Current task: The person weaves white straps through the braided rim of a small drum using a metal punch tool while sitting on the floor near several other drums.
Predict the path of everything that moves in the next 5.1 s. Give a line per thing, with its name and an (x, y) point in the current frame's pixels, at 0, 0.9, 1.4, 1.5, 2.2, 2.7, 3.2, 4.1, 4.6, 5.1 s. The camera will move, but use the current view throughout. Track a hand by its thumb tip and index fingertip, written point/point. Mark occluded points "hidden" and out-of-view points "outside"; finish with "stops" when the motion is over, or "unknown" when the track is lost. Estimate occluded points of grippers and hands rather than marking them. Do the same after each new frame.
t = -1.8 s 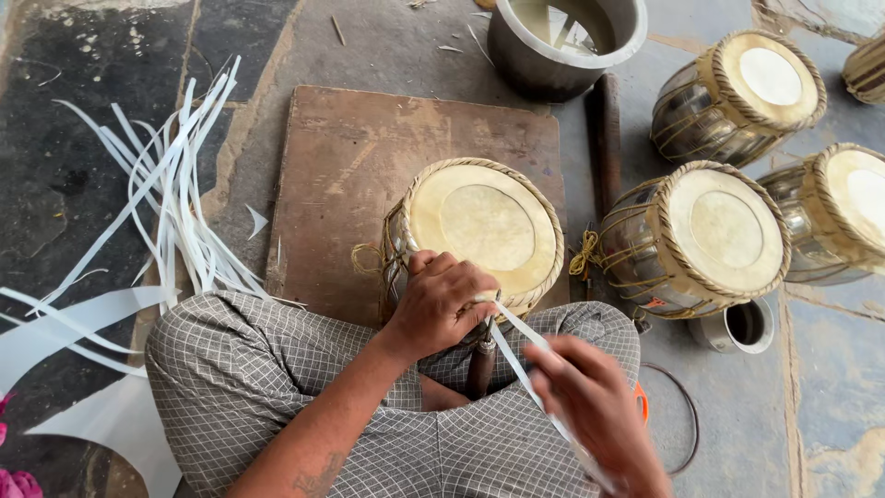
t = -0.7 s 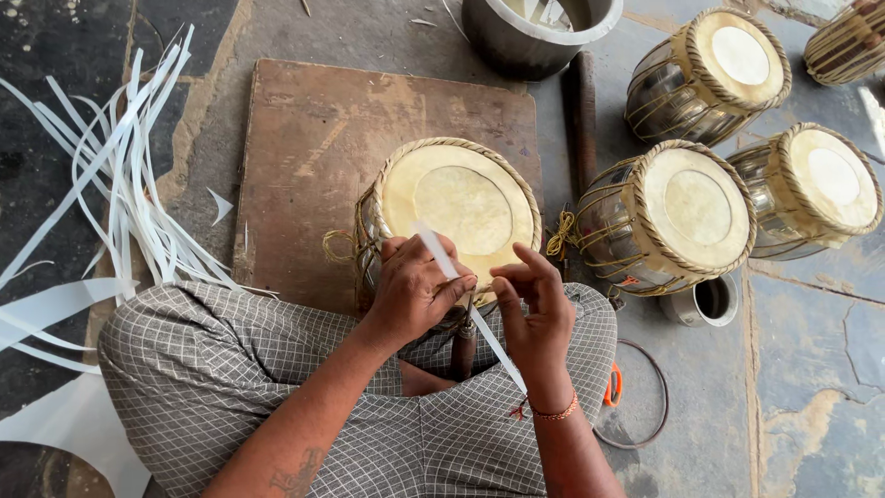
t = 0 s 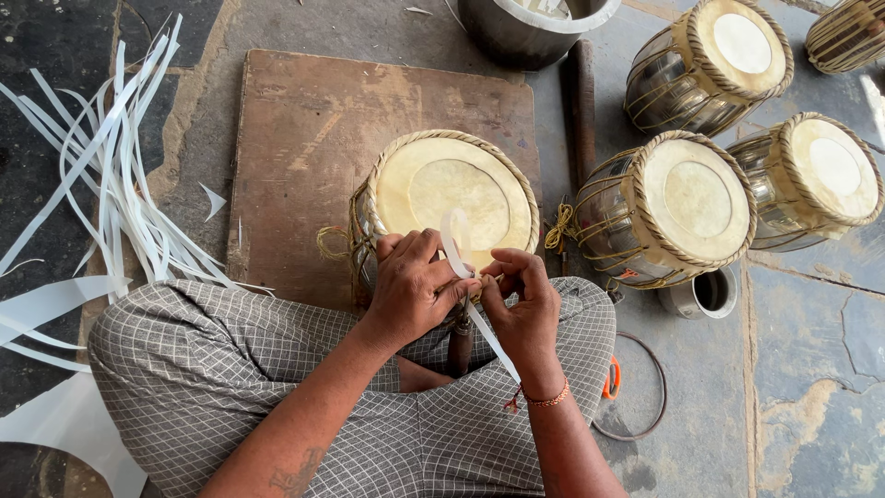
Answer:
small drum with braided rim and cream head: (448, 221) (436, 191) (449, 216) (448, 217) (450, 220) (458, 215) (461, 229) (453, 231) (453, 211) (448, 205)
metal punch tool with wooden handle: (459, 346) (466, 394) (503, 477) (503, 477) (503, 477) (494, 470) (602, 286) (559, 226) (565, 187) (655, 215)
white plastic strap: (454, 246) (466, 149) (464, 256) (496, 336) (470, 309) (462, 360) stops
left hand: (481, 286)/(466, 272) (460, 195)/(466, 184) (467, 287)/(470, 264) (466, 289)/(463, 266) (460, 305)/(461, 275) (391, 229)/(380, 185) (395, 200)/(392, 154) (314, 176)/(368, 164) (351, 176)/(367, 156) (432, 245)/(434, 217)
right hand: (486, 278)/(497, 254) (468, 432)/(471, 405) (477, 322)/(488, 326) (517, 372)/(532, 380) (469, 322)/(480, 328) (517, 464)/(509, 445) (567, 323)/(571, 308) (522, 250)/(543, 222) (559, 201)/(568, 186) (685, 180)/(695, 163)

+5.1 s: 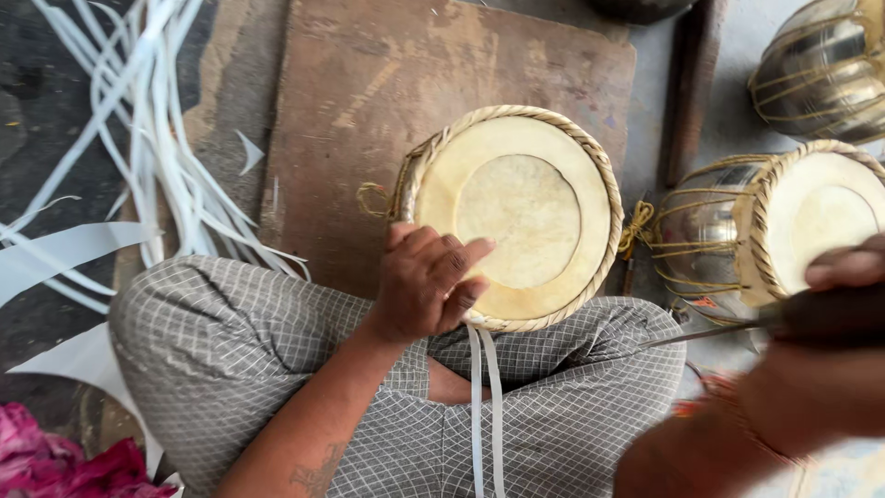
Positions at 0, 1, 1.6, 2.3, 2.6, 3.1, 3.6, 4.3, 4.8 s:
metal punch tool with wooden handle: (809, 318) (573, 228) (548, 249) (528, 256) stops
white plastic strap: (476, 408) (476, 408) (476, 408) (472, 394) (462, 393) (443, 389) (451, 375) (433, 371) (434, 373)
left hand: (485, 286)/(491, 243) (488, 280)/(494, 244) (484, 279)/(486, 247) (482, 365)/(474, 370) (453, 330)/(456, 349) (491, 391)/(497, 376) (463, 323)/(464, 319) (455, 320)/(454, 313) (457, 320)/(456, 316)
right hand: (868, 274)/(884, 245) (652, 190)/(642, 189) (581, 231)/(560, 257) (459, 400)/(472, 395) (513, 405)/(507, 408) (483, 392)/(488, 382) (450, 398)/(449, 398) (406, 442)/(413, 424) (404, 445)/(409, 422)

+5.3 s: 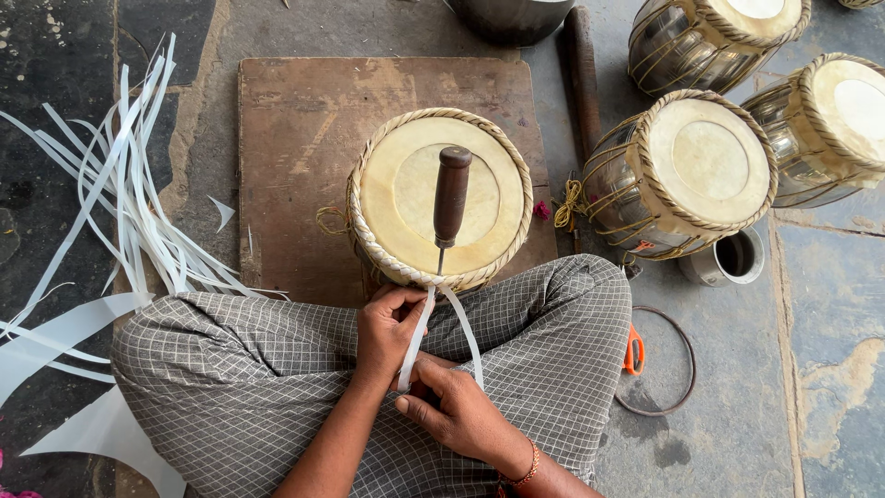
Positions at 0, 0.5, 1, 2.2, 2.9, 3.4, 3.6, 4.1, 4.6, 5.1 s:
metal punch tool with wooden handle: (449, 203) (449, 203) (455, 200) (442, 449) (442, 449) (442, 449) (442, 449) (442, 449) (434, 459) (546, 178)
white plastic strap: (413, 346) (424, 342) (430, 334) (438, 310) (503, 254) (516, 207) (494, 174) stops
left hand: (429, 301)/(427, 297) (431, 296)/(431, 293) (424, 289)/(443, 269) (438, 276)/(432, 249) (442, 281)/(437, 269) (447, 286)/(439, 269) (455, 288)/(444, 264) (453, 286)/(439, 265) (348, 221)/(349, 224) (449, 248)/(443, 242)
right hand: (396, 403)/(400, 388) (469, 256)/(478, 237) (442, 182)/(445, 155) (453, 285)/(463, 258) (443, 281)/(441, 258) (477, 239)/(478, 239) (493, 273)/(498, 280) (463, 312)/(472, 313) (427, 468)/(408, 443) (594, 145)/(603, 132)

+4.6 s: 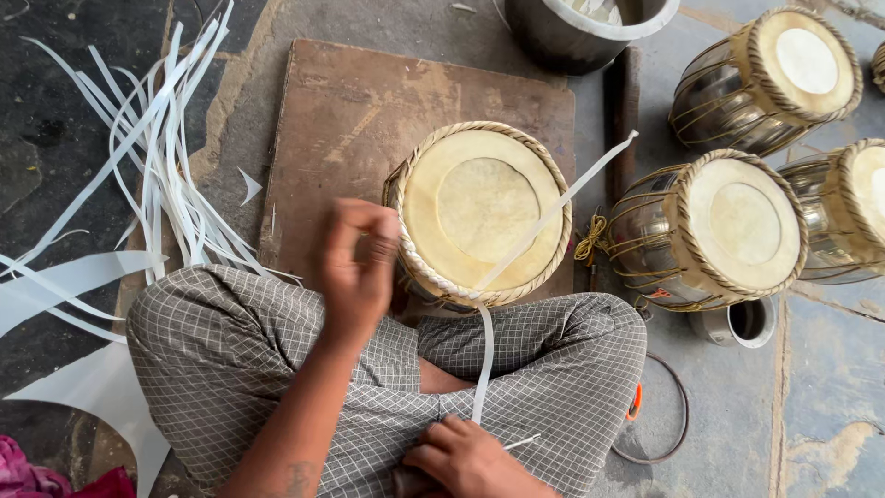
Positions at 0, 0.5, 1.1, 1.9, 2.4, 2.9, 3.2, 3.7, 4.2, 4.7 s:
metal punch tool with wooden handle: (429, 477) (602, 218) (514, 187) (479, 218) (481, 208) stops
white plastic strap: (485, 367) (485, 367) (485, 367) (485, 367) (485, 367) (451, 349) (447, 359) (462, 356) (424, 333) (422, 345)
left hand: (391, 224)/(389, 227) (481, 267)/(474, 259) (473, 269)/(471, 254) (452, 250)/(454, 241) (436, 254)/(431, 253) (449, 287)/(448, 309) (453, 312)/(466, 313) (480, 361)/(482, 346) (447, 295)/(447, 297) (451, 297)/(452, 299)
right hand: (418, 484)/(402, 455) (654, 195)/(663, 183) (576, 161)/(546, 173) (489, 153)/(479, 182) (564, 226)/(550, 241) (496, 356)/(489, 358) (505, 361)/(501, 354) (483, 353)/(485, 335) (405, 379)/(401, 356) (400, 392)/(391, 367)

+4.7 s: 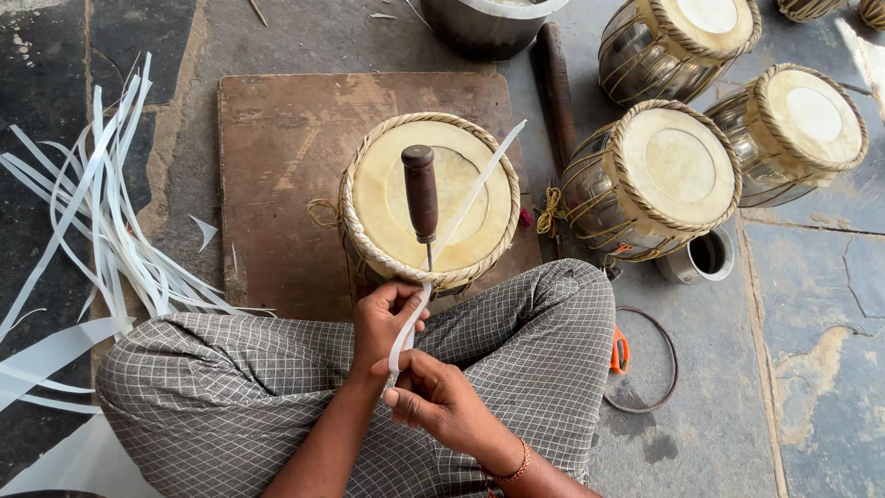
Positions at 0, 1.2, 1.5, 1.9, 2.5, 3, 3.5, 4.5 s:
metal punch tool with wooden handle: (422, 201) (429, 192) (446, 204) (445, 178) (459, 420) (452, 448) stops
white plastic strap: (401, 343) (440, 342) (443, 331) (443, 317) (454, 312) (459, 303) (449, 189) (500, 245)
left hand: (424, 292)/(425, 295) (427, 292)/(421, 290) (427, 283)/(442, 265) (432, 275)/(449, 263) (443, 286)/(438, 262) (442, 284)/(437, 266) (444, 294)/(438, 272) (455, 287)/(442, 270)
right hand: (387, 392)/(375, 372) (407, 162)/(418, 129) (441, 168)/(441, 143) (455, 144)/(432, 119) (454, 440)/(429, 419) (449, 263)/(461, 258) (445, 286)/(453, 247) (483, 206)/(484, 205)

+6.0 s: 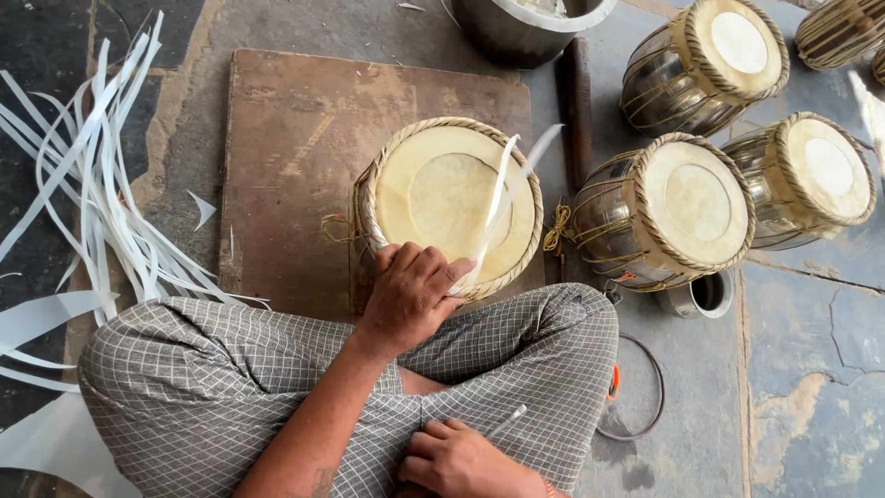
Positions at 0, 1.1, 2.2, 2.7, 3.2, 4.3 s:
metal punch tool with wooden handle: (442, 470) (548, 228) (573, 273) (561, 277) (559, 283) (479, 383)
left hand: (459, 298)/(473, 261) (466, 316)/(469, 290) (465, 321)/(460, 290) (463, 327)/(454, 302) (461, 326)/(454, 299) (458, 302)/(456, 271)
right hand: outside/(405, 480) (572, 210)/(609, 203) (581, 288)/(563, 263) (586, 301)/(546, 277) (577, 303)/(541, 284) (481, 396)/(483, 356)

